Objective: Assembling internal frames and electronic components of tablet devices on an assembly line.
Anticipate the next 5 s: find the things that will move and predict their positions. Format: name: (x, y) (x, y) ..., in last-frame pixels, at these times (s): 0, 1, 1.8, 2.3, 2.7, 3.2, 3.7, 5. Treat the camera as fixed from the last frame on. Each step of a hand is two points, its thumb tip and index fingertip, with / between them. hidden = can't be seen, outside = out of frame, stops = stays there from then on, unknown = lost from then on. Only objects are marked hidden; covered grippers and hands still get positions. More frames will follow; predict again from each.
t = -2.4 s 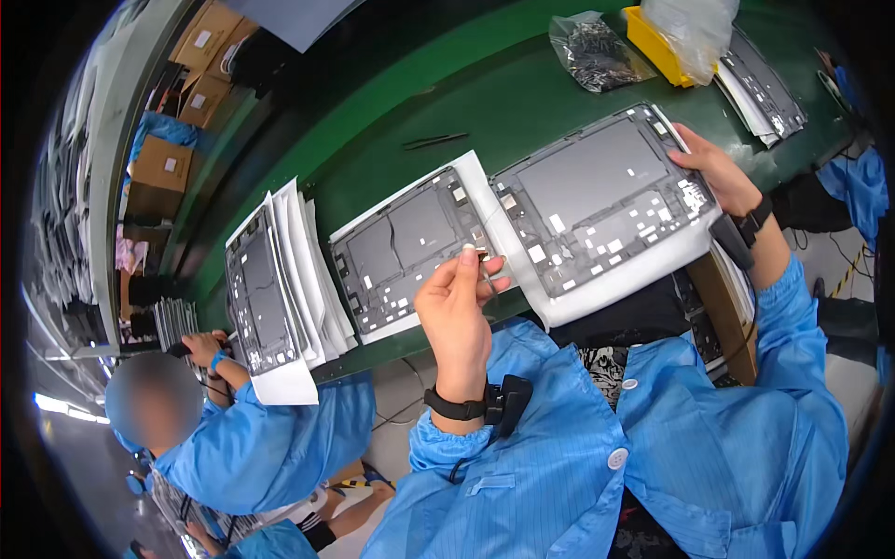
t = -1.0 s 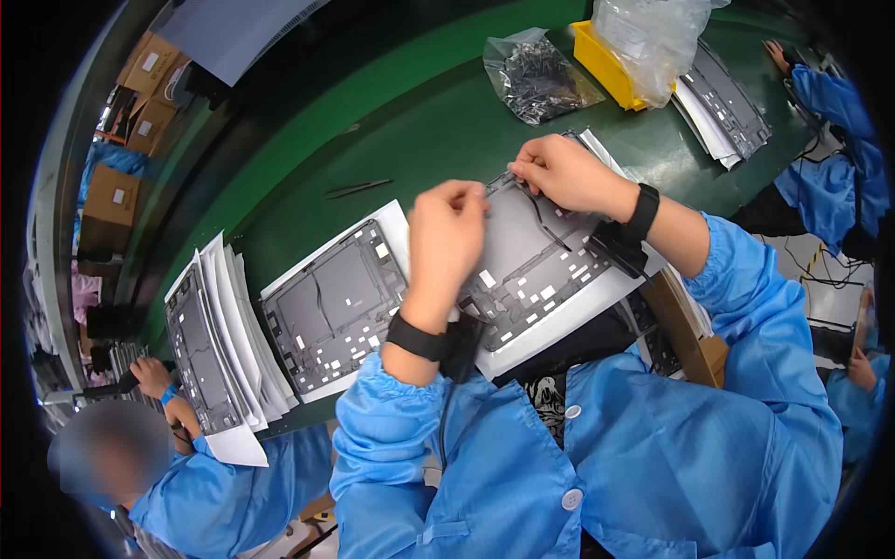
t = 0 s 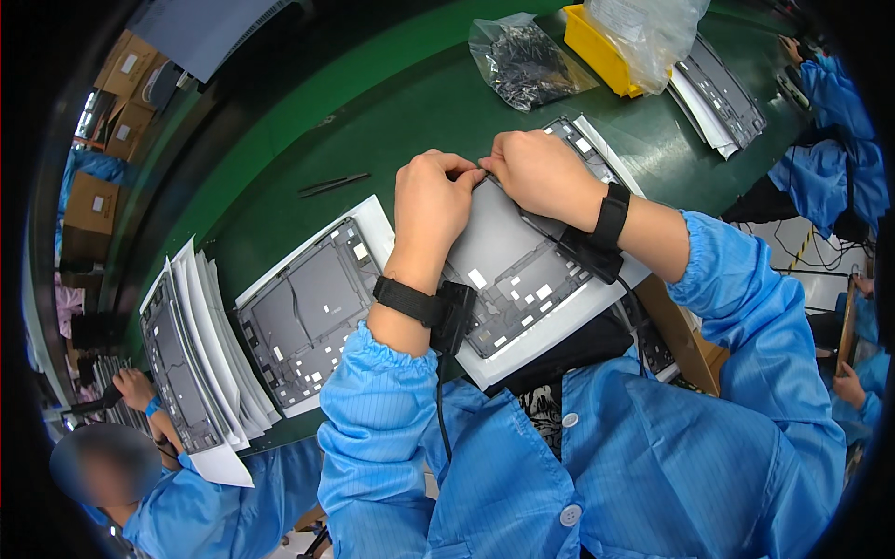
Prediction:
grey tablet frame with white liner sheet: (512, 249) (512, 249) (533, 231) (532, 242) (540, 238) (539, 238) (530, 232) (525, 236)
thin black flex cable: (526, 218) (518, 211) (564, 224) stops
left hand: (477, 172)/(469, 168) (466, 166)/(462, 162) (508, 343)/(470, 293) (493, 373)/(485, 335) (465, 360)/(408, 313) (451, 261)/(458, 255) (442, 263)/(446, 254) (442, 263)/(446, 252)
right hand: (490, 163)/(510, 168) (495, 160)/(488, 153) (646, 266)/(639, 215) (654, 269)/(647, 240) (660, 263)/(653, 244) (659, 267)/(655, 250) (546, 295)/(556, 231) (624, 238)/(623, 223)

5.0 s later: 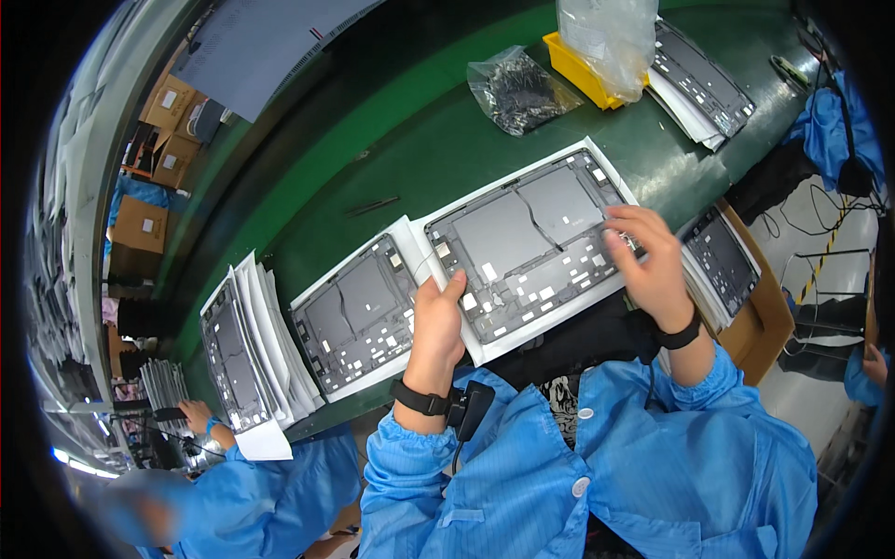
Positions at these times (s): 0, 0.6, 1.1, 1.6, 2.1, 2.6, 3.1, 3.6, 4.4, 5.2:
grey tablet frame with white liner sheet: (530, 243) (326, 114) (315, 124) (331, 136) (319, 142) (321, 133) (424, 39) stops
grey tablet frame with white liner sheet: (699, 78) (699, 78) (699, 78) (699, 78) (699, 78) (699, 78) (699, 78) (698, 79) (719, 85) (764, 111)
left hand: (463, 269)/(468, 261) (267, 172)/(278, 168) (274, 164)/(282, 162) (288, 171)/(285, 181) (357, 132)/(345, 131) (355, 136)/(343, 128) (351, 67)/(356, 73) (638, 195)/(628, 201) (693, 113)/(696, 115) (697, 92)/(689, 83)
right hand: (613, 237)/(612, 225) (653, 215)/(654, 210) (666, 224)/(658, 203) (664, 233)/(659, 212) (673, 221)/(667, 197) (671, 227)/(669, 205) (715, 189)/(708, 187) (723, 124)/(721, 136) (743, 132)/(731, 127) (771, 170)/(763, 162)

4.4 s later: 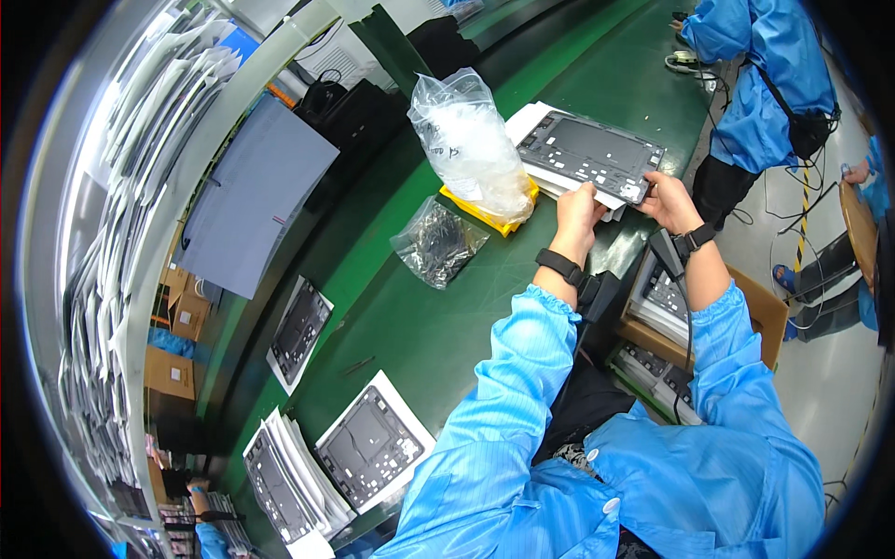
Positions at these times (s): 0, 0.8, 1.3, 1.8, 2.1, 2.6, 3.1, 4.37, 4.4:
grey tablet frame with white liner sheet: (590, 157) (627, 166) (563, 325) (477, 336) (461, 358) stops
clear plastic bag of black cables: (438, 242) (438, 242) (438, 242) (438, 242) (438, 242) (448, 223) (439, 241) (438, 267) (437, 267)
left hand: (591, 186)/(595, 185) (584, 166)/(578, 159) (490, 373)/(491, 362) (432, 385)/(413, 397) (415, 224)/(409, 206) (425, 213)/(413, 216) (408, 214)/(405, 214) (419, 238)/(420, 255) (421, 240)/(422, 258)
right hand: (647, 172)/(636, 172) (687, 191)/(678, 186) (650, 292)/(640, 279) (545, 295)/(543, 273) (525, 306)/(528, 290) (525, 297)/(533, 288) (498, 262)/(513, 249) (432, 243)/(437, 265) (431, 244)/(438, 266)

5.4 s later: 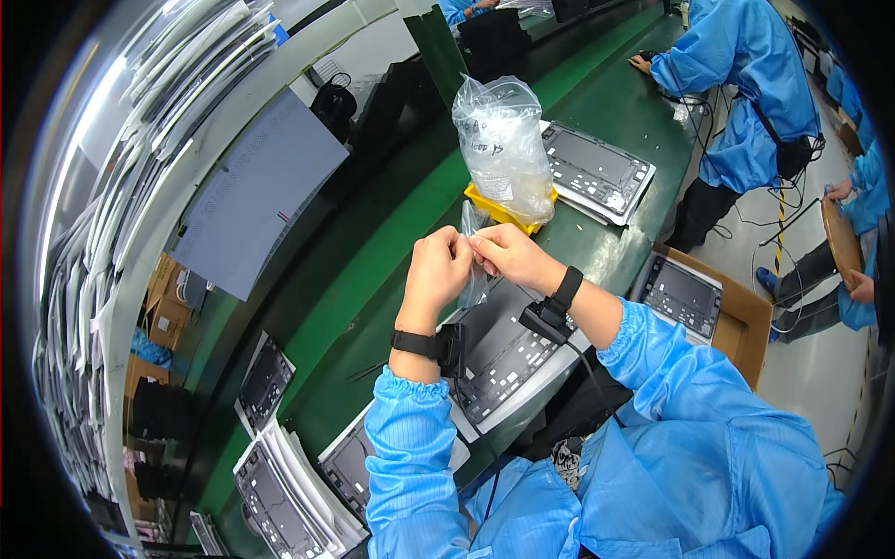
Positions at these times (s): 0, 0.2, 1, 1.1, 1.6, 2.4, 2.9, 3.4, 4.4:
clear plastic bag of black cables: (477, 266) (468, 259) (469, 262) (470, 261) (464, 266) (461, 261) (455, 257) (461, 239) (479, 239)
thin black flex cable: hidden hidden hidden hidden hidden hidden (433, 219) (357, 241) (463, 382)
left hand: (461, 236)/(453, 253) (442, 230)/(439, 249) (444, 241)/(453, 229) (456, 248)/(456, 234) (450, 255)/(442, 249) (438, 232)/(427, 227) (403, 191)/(406, 206) (307, 227)/(316, 235) (421, 399)/(435, 396)
right hand: (472, 240)/(481, 264) (478, 241)/(491, 265) (490, 249)/(500, 263) (490, 248)/(498, 263) (473, 253)/(480, 264) (465, 253)/(459, 235) (464, 243)/(465, 236) (465, 220)/(475, 219) (495, 381)/(478, 378)

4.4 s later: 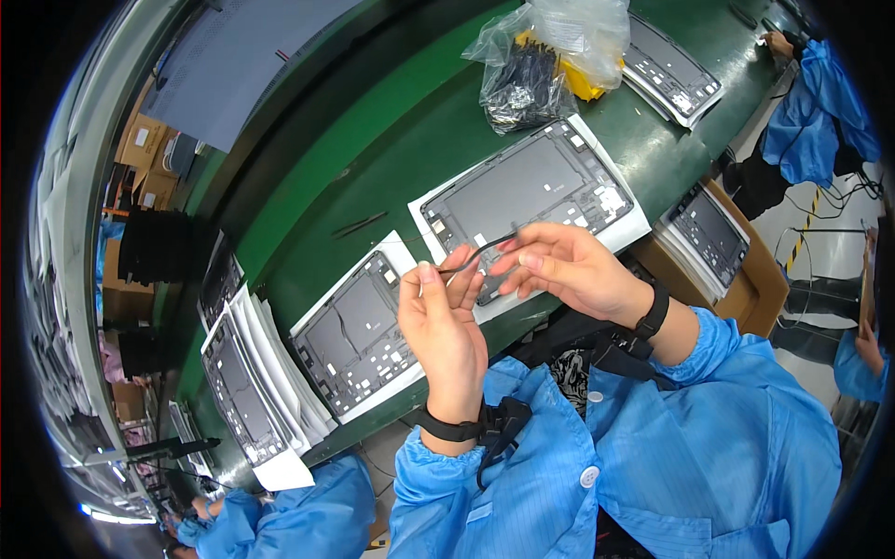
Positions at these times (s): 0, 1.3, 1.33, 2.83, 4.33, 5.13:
thin black flex cable: (478, 252) (562, 310) (564, 311) (546, 282) (504, 198) (499, 202)
left hand: (420, 266)/(438, 265) (535, 287)/(540, 281) (536, 288)/(541, 284) (546, 299)/(539, 287) (486, 163)/(488, 166) (485, 164)/(481, 164)
right hand: (523, 257)/(497, 249) (572, 292)/(566, 314) (572, 293)/(566, 312) (559, 299)/(558, 289) (512, 150)/(515, 147) (508, 158)/(502, 154)

